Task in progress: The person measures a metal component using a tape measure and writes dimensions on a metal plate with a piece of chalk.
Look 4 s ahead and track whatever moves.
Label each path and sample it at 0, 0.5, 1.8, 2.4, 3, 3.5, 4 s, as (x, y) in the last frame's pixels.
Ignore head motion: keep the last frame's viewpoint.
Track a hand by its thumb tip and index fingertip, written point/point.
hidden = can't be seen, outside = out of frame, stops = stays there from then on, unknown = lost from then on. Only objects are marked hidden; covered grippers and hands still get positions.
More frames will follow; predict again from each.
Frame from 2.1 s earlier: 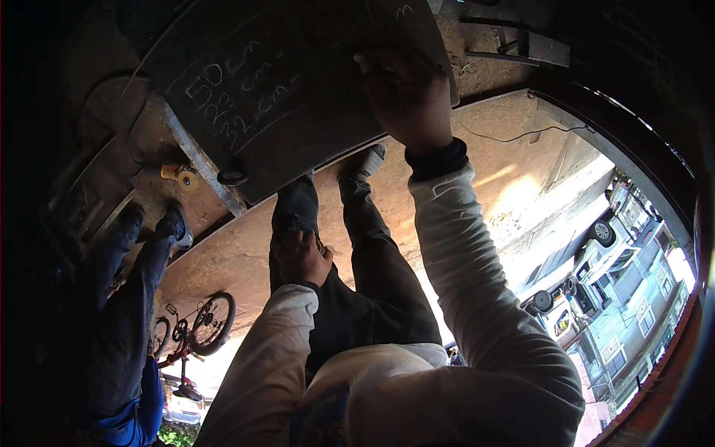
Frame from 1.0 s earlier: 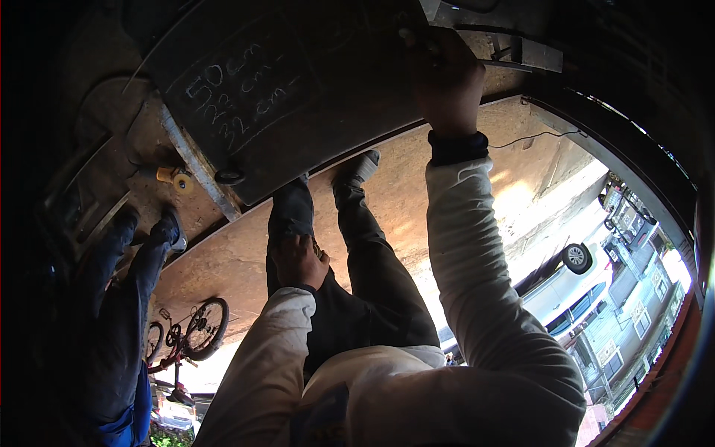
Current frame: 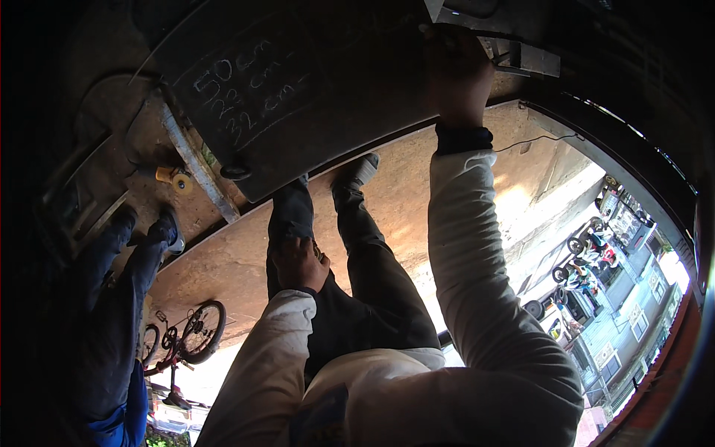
piece of white chalk: (425, 29) (426, 18) hidden hidden (421, 59) (379, 82) (370, 78)
right hand: (426, 33)/(433, 27) (428, 17)/(435, 18) (432, 3)/(429, 0) (445, 39)/(449, 36) (427, 66)/(430, 59) (383, 90)/(389, 79) (376, 85)/(381, 76)

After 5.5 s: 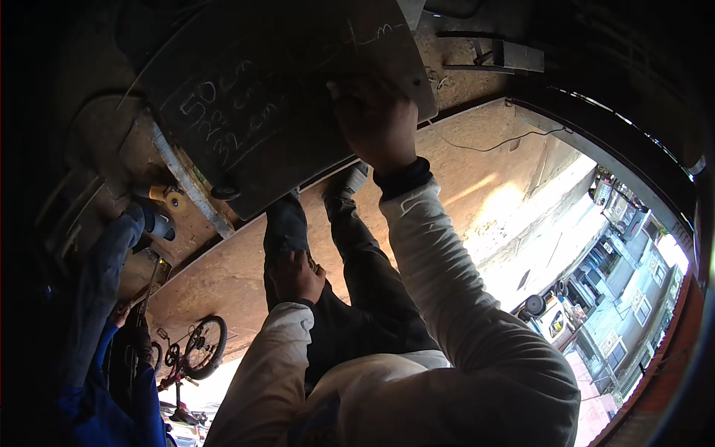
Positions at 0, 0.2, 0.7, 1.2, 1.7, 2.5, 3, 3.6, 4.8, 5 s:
piece of white chalk: (332, 86) (336, 85) (395, 58) (342, 79) (339, 79) (336, 79) (341, 76) (345, 77) (337, 83) (337, 82)
right hand: (337, 89)/(344, 86) (345, 90)/(349, 87) (407, 68)/(410, 57) (351, 87)/(348, 77) (349, 86)/(345, 78) (347, 88)/(345, 79) (350, 88)/(349, 78) (354, 87)/(350, 78) (343, 87)/(347, 84) (343, 86)/(347, 83)

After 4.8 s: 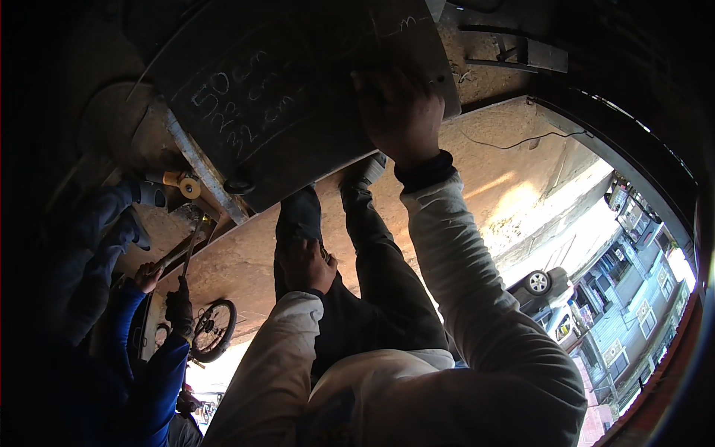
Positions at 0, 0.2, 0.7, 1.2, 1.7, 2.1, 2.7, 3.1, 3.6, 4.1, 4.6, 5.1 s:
piece of white chalk: (354, 76) (354, 76) (364, 72) (354, 79) (363, 71) (368, 84) (382, 72) (374, 75) (398, 72) (402, 67) (393, 76) (403, 64)
right hand: (360, 80)/(365, 77) (360, 80)/(365, 77) (369, 79)/(372, 75) (361, 83)/(365, 77) (367, 73)/(371, 70) (368, 86)/(372, 81) (386, 74)/(394, 70) (379, 80)/(385, 74) (400, 73)/(405, 67) (405, 70)/(414, 65) (396, 75)/(404, 72) (407, 69)/(415, 62)

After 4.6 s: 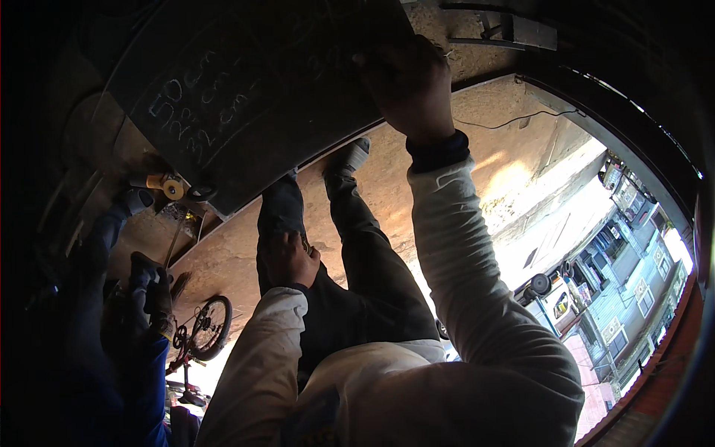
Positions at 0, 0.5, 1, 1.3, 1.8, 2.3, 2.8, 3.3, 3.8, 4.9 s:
piece of white chalk: (357, 59) (370, 45) (374, 44) (380, 37) (406, 57) (339, 86) (332, 90) (336, 93) (335, 93) hidden
left hand: (311, 249)/(295, 232) (311, 249)/(294, 232) (311, 249)/(294, 233) (311, 249)/(294, 234) (312, 250)/(294, 232) (313, 251)/(295, 232) (312, 251)/(293, 233) (316, 250)/(297, 234) (318, 249)/(300, 232) (285, 258)/(253, 245)
right hand: (360, 57)/(370, 54) (374, 49)/(382, 42) (381, 47)/(386, 42) (386, 41)/(389, 36) (410, 63)/(416, 56) (347, 91)/(343, 81) (343, 95)/(342, 84) (347, 102)/(342, 89) (347, 102)/(342, 91) (415, 201)/(414, 200)

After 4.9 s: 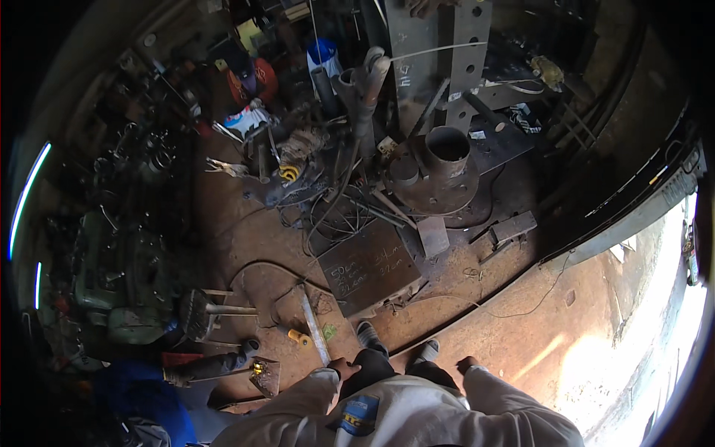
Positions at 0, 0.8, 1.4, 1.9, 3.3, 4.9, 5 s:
yellow tape measure: hidden hidden hidden hidden (377, 306) (299, 258) (301, 257)
left hand: (362, 367)/(347, 363) (357, 356)/(350, 358) (361, 345)/(357, 345) (353, 339)/(358, 334) (376, 309)/(384, 302) (299, 260)/(300, 259) (303, 259)/(304, 257)
right hand: (456, 361)/(458, 364) (478, 363)/(477, 367) (483, 356)/(483, 362) (479, 350)/(481, 351) (382, 308)/(389, 306) (496, 298)/(496, 294) (499, 298)/(499, 294)

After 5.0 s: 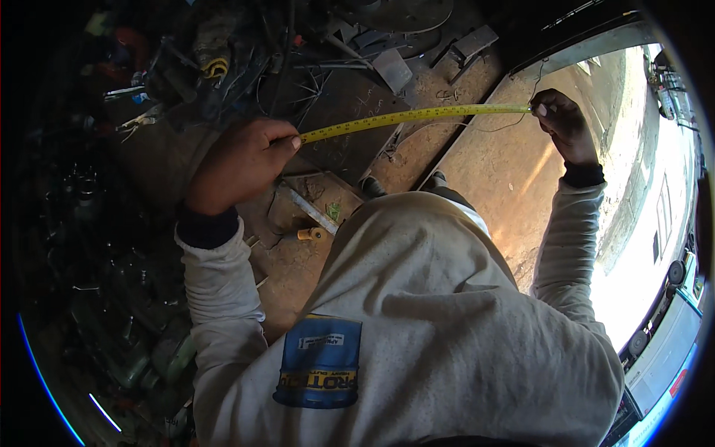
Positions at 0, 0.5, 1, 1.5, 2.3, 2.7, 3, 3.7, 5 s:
piece of white chalk: (542, 110) (545, 113) (538, 117) (537, 117) (535, 118) (531, 118) (528, 118) (524, 117) (505, 144)
yellow tape measure: (292, 141) (313, 137) (321, 139) (317, 142) (328, 142) (332, 142) (334, 142) (331, 144) (322, 150)
left hand: (297, 139)/(295, 138) (319, 139)/(301, 142) (332, 141)/(320, 140) (324, 145)/(319, 141) (335, 146)/(321, 146) (343, 144)/(329, 143) (344, 143)/(328, 142) (341, 145)/(327, 142) (331, 151)/(318, 155)
right hand: (536, 106)/(532, 103) (541, 109)/(535, 106) (533, 113)/(529, 110) (533, 115)/(527, 110) (529, 115)/(525, 112) (526, 116)/(521, 112) (523, 114)/(519, 111) (518, 114)/(515, 110) (506, 141)/(498, 149)

